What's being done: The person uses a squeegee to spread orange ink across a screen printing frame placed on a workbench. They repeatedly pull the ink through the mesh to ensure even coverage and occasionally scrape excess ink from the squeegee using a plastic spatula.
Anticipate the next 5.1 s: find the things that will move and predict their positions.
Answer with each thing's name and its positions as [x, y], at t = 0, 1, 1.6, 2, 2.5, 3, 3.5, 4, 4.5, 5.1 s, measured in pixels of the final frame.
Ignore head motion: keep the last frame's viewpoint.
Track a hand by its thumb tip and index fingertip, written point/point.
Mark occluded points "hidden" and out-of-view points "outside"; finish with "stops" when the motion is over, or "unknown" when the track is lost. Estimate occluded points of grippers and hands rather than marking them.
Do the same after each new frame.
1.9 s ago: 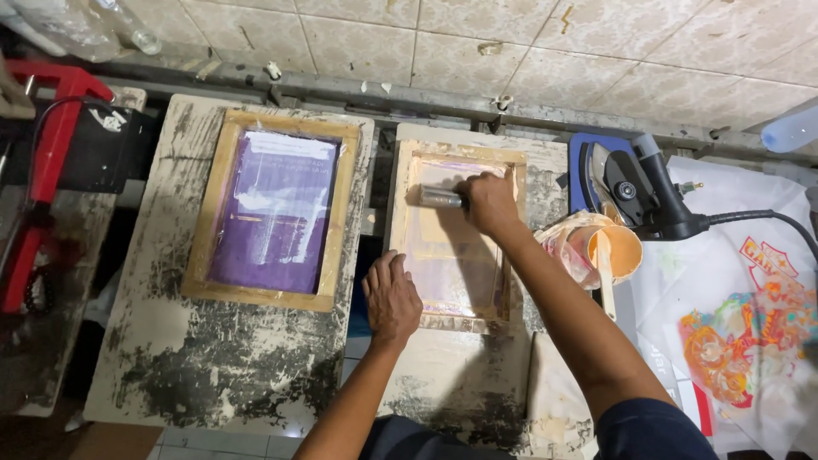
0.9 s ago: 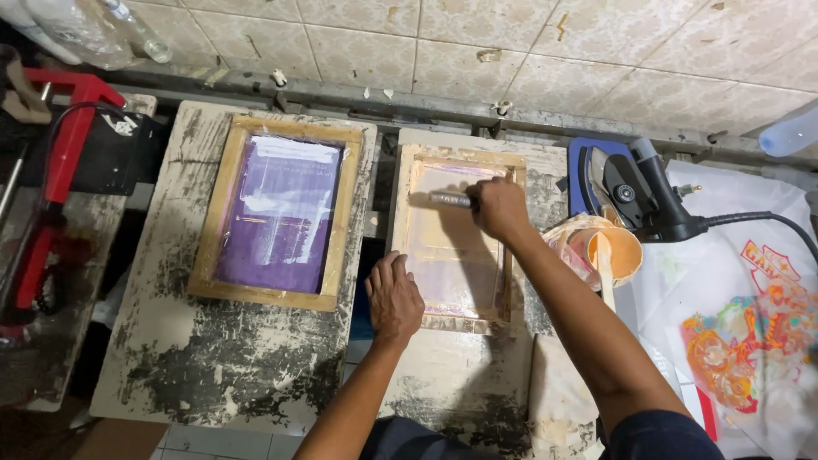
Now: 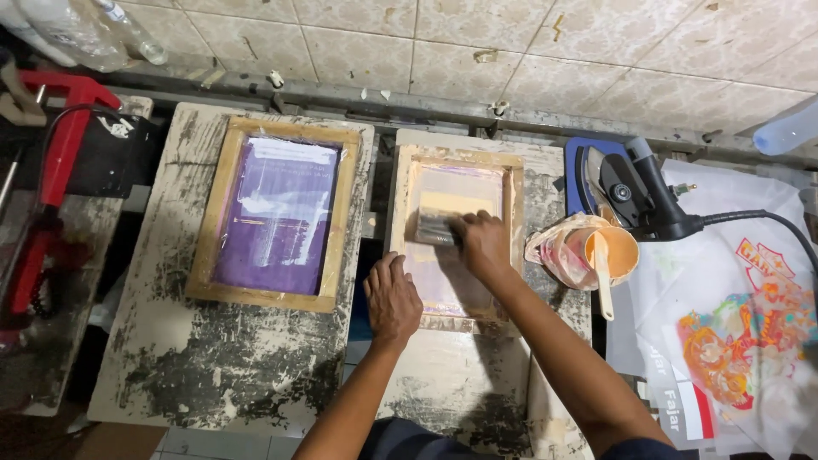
metal-handled squeegee: [442, 229] [445, 234] [452, 199] [450, 223] [443, 200] [447, 191] [435, 251] [437, 238] [445, 210] [464, 219]
right hand: [454, 236]/[453, 233] [473, 248]/[473, 246] [476, 210]/[478, 210] [476, 235]/[476, 231] [461, 209]/[463, 209] [475, 201]/[474, 202] [460, 256]/[459, 253] [453, 247]/[452, 242] [470, 217]/[472, 216] [470, 243]/[470, 232]

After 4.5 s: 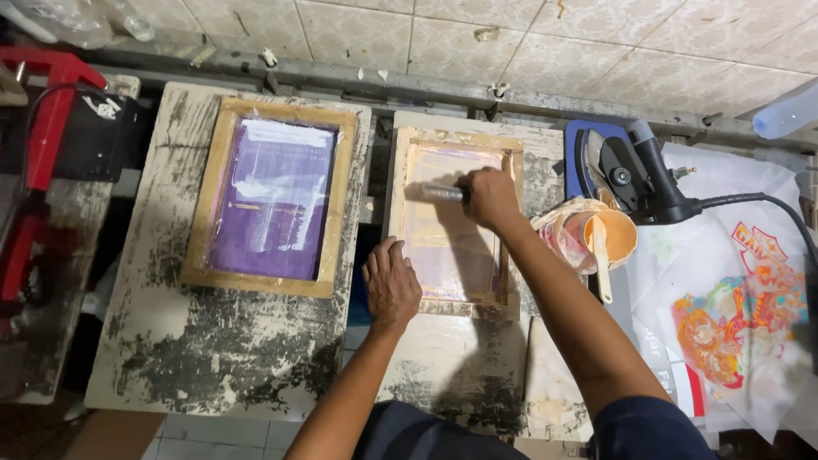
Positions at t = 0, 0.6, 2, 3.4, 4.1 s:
metal-handled squeegee: [445, 193] [464, 201] [559, 252] [476, 195] [441, 217]
left hand: [405, 259]/[403, 244] [408, 260]/[404, 245] [423, 317]/[407, 306] [410, 270]/[395, 240] [409, 255]/[397, 227]
right hand: [469, 200]/[471, 199] [470, 226]/[470, 215] [557, 262]/[566, 244] [480, 216]/[482, 201] [460, 219]/[458, 219]

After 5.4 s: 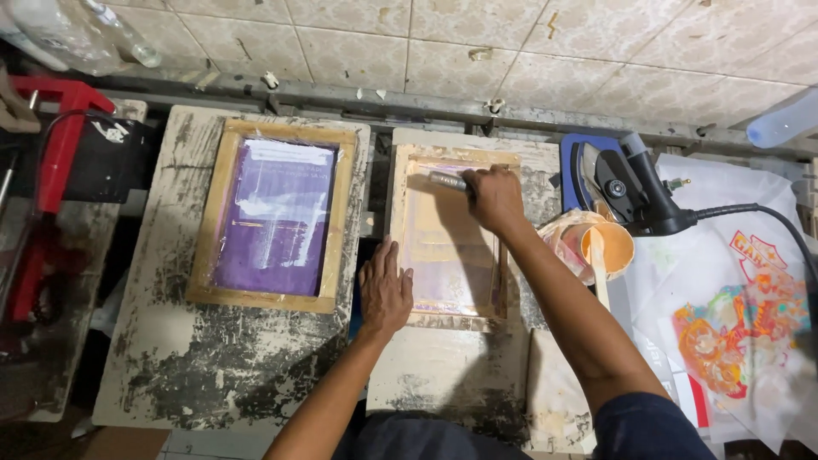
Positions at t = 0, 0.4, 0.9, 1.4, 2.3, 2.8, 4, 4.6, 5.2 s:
metal-handled squeegee: [450, 181] [435, 244] [444, 241] [440, 204] [451, 217] [439, 209] [484, 239] [465, 248] [436, 225]
left hand: [410, 271]/[399, 244] [406, 266]/[398, 244] [409, 270]/[401, 246] [407, 239]/[401, 242] [408, 237]/[404, 244] [407, 236]/[403, 243] [415, 252]/[407, 256] [448, 242]/[446, 249] [414, 210]/[393, 213]
right hand: [472, 195]/[471, 191] [459, 256]/[458, 253] [459, 253]/[456, 248] [460, 211]/[459, 207] [477, 232]/[473, 221] [465, 218]/[462, 216] [496, 237]/[498, 236] [451, 299]/[459, 287] [603, 272]/[624, 260]

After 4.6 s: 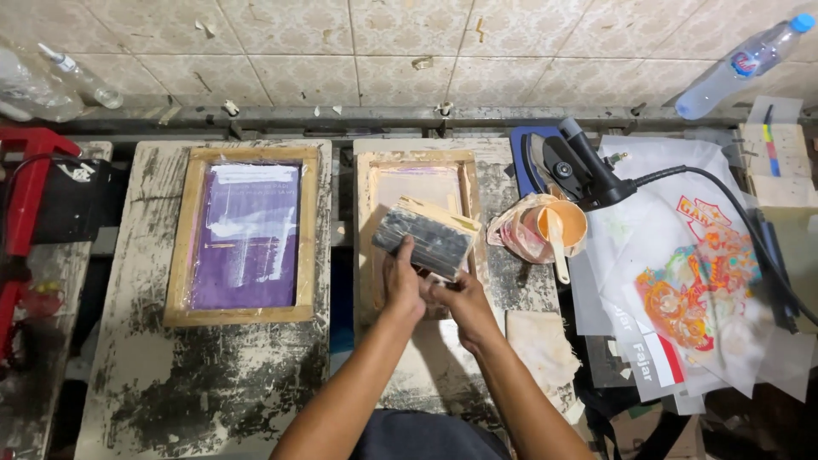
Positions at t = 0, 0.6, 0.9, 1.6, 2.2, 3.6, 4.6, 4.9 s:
metal-handled squeegee: [427, 238] [399, 220] [400, 222] [405, 226] [413, 234] [411, 234] [405, 227] [397, 214]
cream plastic spatula: [557, 245] [565, 233] [592, 218] [499, 272] [504, 204] [495, 207] [484, 260] [482, 278]
left hand: [411, 234]/[413, 243] [374, 208]/[358, 215] [372, 203]/[356, 206] [386, 203]/[369, 207] [392, 208]/[382, 206] [393, 209]/[385, 210] [388, 200]/[372, 202] [381, 189]/[363, 195]
right hand: [418, 285]/[426, 274] [565, 248]/[583, 236] [614, 257]/[611, 242] [535, 283]/[521, 271] [533, 221]/[526, 208] [523, 223]/[515, 212] [517, 276]/[504, 261] [517, 286]/[501, 274]

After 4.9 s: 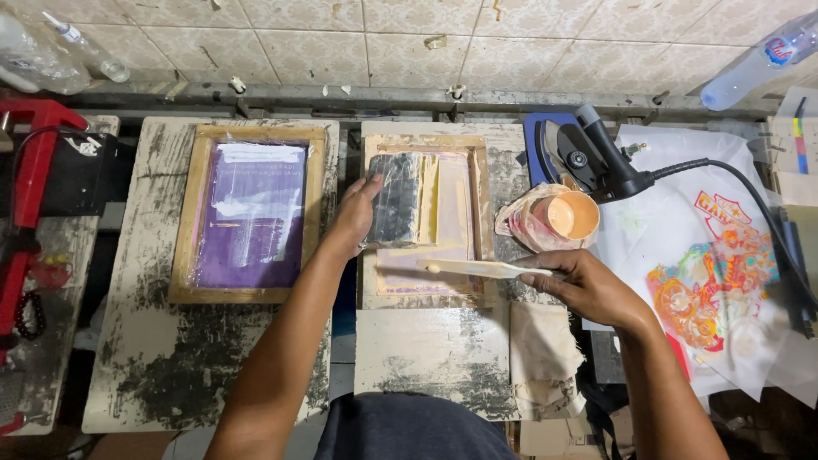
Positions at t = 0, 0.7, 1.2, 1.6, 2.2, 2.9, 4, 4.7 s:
metal-handled squeegee: [401, 199] [409, 220] [405, 211] [399, 202] [409, 211] [397, 214] [401, 225] [383, 220]
cream plastic spatula: [486, 268] [492, 194] [473, 219] [456, 269] [524, 228] [507, 254] [480, 237] [484, 245]
left hand: [384, 173]/[367, 179] [376, 204]/[390, 212] [375, 196]/[389, 202] [368, 196]/[382, 205] [416, 229]/[394, 227] [395, 221]/[380, 229] [408, 230]/[391, 225] [389, 228]/[375, 217]
right hand: [521, 278]/[505, 265] [521, 222]/[512, 208] [503, 248]/[493, 233] [487, 285]/[474, 269] [557, 265]/[539, 255] [543, 277]/[529, 269] [497, 264]/[493, 254] [515, 287]/[503, 273]

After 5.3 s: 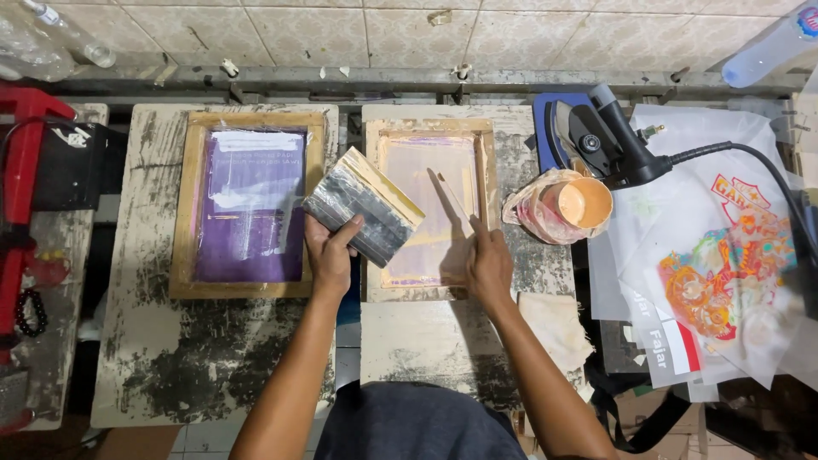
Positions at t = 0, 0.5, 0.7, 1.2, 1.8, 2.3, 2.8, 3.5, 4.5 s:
metal-handled squeegee: [363, 207] [349, 210] [349, 208] [346, 211] [350, 219] [385, 230] [417, 217] [432, 142] [439, 200]
cream plastic spatula: [458, 207] [438, 196] [422, 197] [429, 231] [491, 235] [578, 215] stops
left hand: [362, 216]/[334, 199] [346, 221]/[315, 199] [346, 219]/[315, 197] [346, 216]/[311, 195] [349, 220]/[316, 195] [381, 226]/[349, 218] [435, 218]/[397, 221] [401, 229]/[392, 220] [384, 232]/[388, 224]
right hand: [476, 245]/[471, 222] [453, 255]/[447, 228] [445, 253]/[436, 227] [461, 283]/[448, 259] [518, 275]/[505, 258] [588, 237]/[614, 223] [447, 263]/[439, 227] [467, 150]/[458, 143] [472, 204]/[468, 204]

